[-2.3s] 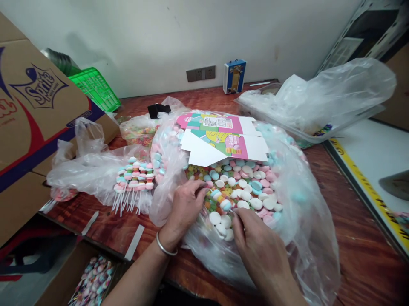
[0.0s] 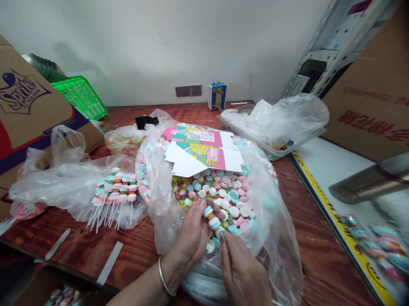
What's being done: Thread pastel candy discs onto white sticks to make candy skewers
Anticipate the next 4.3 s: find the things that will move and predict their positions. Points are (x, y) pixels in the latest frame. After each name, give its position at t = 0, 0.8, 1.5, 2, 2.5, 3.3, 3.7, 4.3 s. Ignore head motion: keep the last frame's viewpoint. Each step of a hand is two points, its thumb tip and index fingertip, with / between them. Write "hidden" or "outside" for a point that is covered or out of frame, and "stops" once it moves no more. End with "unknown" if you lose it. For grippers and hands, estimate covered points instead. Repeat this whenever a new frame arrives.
blue and white candy skewer: (213, 219) (235, 184) (232, 202) (238, 217) (235, 219) (229, 215) (226, 212) (84, 174)
blue and white candy disc: hidden hidden hidden (216, 188) (220, 191) (223, 196) (221, 198) hidden
right hand: (226, 242)/(219, 237) (239, 196)/(237, 199) (234, 209)/(230, 203) (246, 236)/(242, 234) (242, 237)/(236, 246) (230, 235)/(230, 258) (226, 226)/(227, 252) unknown

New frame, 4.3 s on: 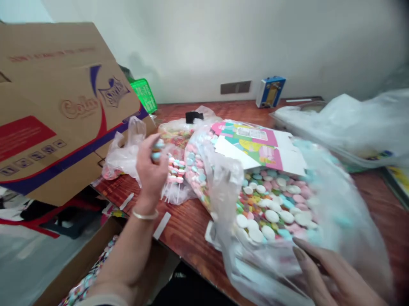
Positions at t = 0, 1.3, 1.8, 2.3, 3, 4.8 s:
blue and white candy skewer: (157, 151) (153, 175) stops
pink, white and blue candy skewer: hidden (292, 253) (400, 241) (275, 191) (309, 215) (272, 216)
white candy disc: hidden hidden hidden hidden (282, 203) (272, 216)
left hand: (165, 154)/(158, 138) (289, 247)/(284, 243) (272, 229)/(280, 228) (262, 191)/(265, 190) (291, 206)/(282, 198) (239, 192)/(245, 194)

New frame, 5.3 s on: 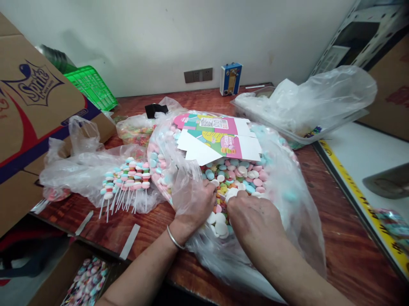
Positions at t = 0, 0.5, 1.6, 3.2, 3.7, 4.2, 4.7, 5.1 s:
pink, white and blue candy skewer: (232, 195) (232, 202) (263, 196) (265, 198) (264, 210) (254, 223) (243, 221) (231, 205)
pink and white candy disc: hidden hidden hidden (248, 206) (235, 193) (233, 192) (234, 196) (222, 193)
right hand: (242, 208)/(236, 214) (242, 206)/(235, 207) (262, 202)/(254, 208) (252, 209)/(250, 197) (266, 226)/(261, 214) (262, 244)/(256, 230) (252, 238)/(242, 242) (239, 217)/(234, 218)

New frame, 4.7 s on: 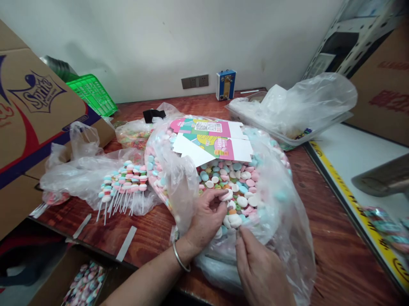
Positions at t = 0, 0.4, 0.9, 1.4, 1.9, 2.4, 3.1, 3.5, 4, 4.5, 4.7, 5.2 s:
pink, white and blue candy skewer: (235, 219) (224, 205) (223, 204) (235, 216) (230, 220) (228, 219) (236, 222) (224, 214) (227, 211) (244, 168) (227, 166) (268, 188)
pink and white candy disc: (226, 196) (214, 193) hidden hidden hidden hidden hidden hidden hidden hidden hidden hidden
left hand: (224, 203)/(228, 192) (203, 200)/(207, 185) (198, 185)/(197, 188) (206, 196)/(209, 196) (208, 198)/(208, 201) (215, 203)/(219, 206) (217, 200)/(222, 198) (219, 189)/(222, 189) (225, 191)/(233, 204) (227, 176)/(232, 179) (228, 176)/(233, 180) (222, 187)/(224, 184)
right hand: (242, 235)/(234, 240) (230, 215)/(227, 217) (230, 211)/(229, 215) (244, 225)/(246, 229) (239, 233)/(240, 233) (240, 231)/(237, 232) (248, 237)/(244, 232) (235, 240)/(227, 226) (228, 222)/(219, 216) (245, 175)/(241, 178) (239, 171)/(236, 173) (243, 191)/(238, 197)

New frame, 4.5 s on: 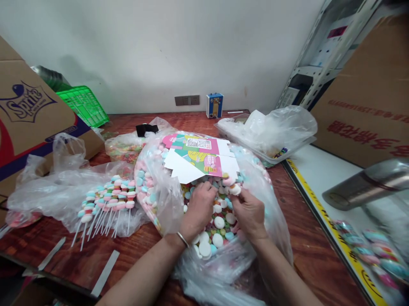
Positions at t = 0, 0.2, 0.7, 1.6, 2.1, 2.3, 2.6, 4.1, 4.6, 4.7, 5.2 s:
pink, white and blue candy skewer: (231, 184) (216, 182) (252, 205) (247, 207) (236, 216) (231, 226) (225, 231) (198, 236) (90, 187) (96, 189) (86, 211)
blue and white candy disc: hidden hidden (224, 209) (222, 214) (210, 205) (205, 201) (206, 201) hidden hidden hidden hidden
left hand: (216, 193)/(221, 195) (217, 193)/(222, 197) (211, 204)/(213, 201) (226, 216)/(226, 207) (217, 212)/(212, 202) (211, 207)/(207, 198) (209, 208)/(208, 197) (194, 238)/(210, 227) (104, 180)/(96, 185) (105, 183)/(101, 187) (211, 262)/(223, 249)
right hand: (232, 192)/(230, 195) (227, 188)/(224, 189) (230, 209)/(227, 214) (225, 215)/(222, 215) (230, 225)/(229, 217) (233, 247)/(231, 243) (230, 254)/(227, 253) unknown

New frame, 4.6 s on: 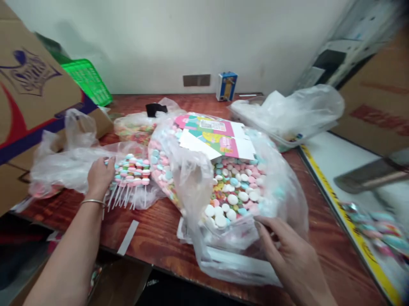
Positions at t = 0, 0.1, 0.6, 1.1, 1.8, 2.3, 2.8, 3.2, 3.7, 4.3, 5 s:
pink, white and blue candy skewer: (107, 163) (113, 166) (106, 184) stops
white skewer stick: hidden hidden hidden (244, 231) (312, 184) (245, 171) (274, 187) (271, 191) (265, 195) (249, 196) (235, 204)
blue and white candy disc: hidden hidden hidden hidden hidden hidden (249, 185) (247, 188) (246, 191) (233, 181) (234, 198)
left hand: (119, 157)/(113, 161) (120, 160)/(117, 164) (239, 227)/(249, 218) (244, 224)/(241, 221) (234, 203)/(241, 193) (238, 182)/(244, 174) (246, 182)/(245, 178) (250, 186)/(247, 179) (251, 200)/(252, 186) (238, 187)/(235, 178) (229, 205)/(236, 196)
right hand: (260, 226)/(254, 221) (252, 239)/(249, 245) (249, 258)/(237, 254) (256, 254)/(250, 240) (289, 201)/(276, 196) (248, 178)/(242, 173) (260, 191)/(255, 187) (256, 194)/(253, 188) (253, 193)/(248, 186) (269, 223)/(255, 202) (245, 225)/(236, 211)

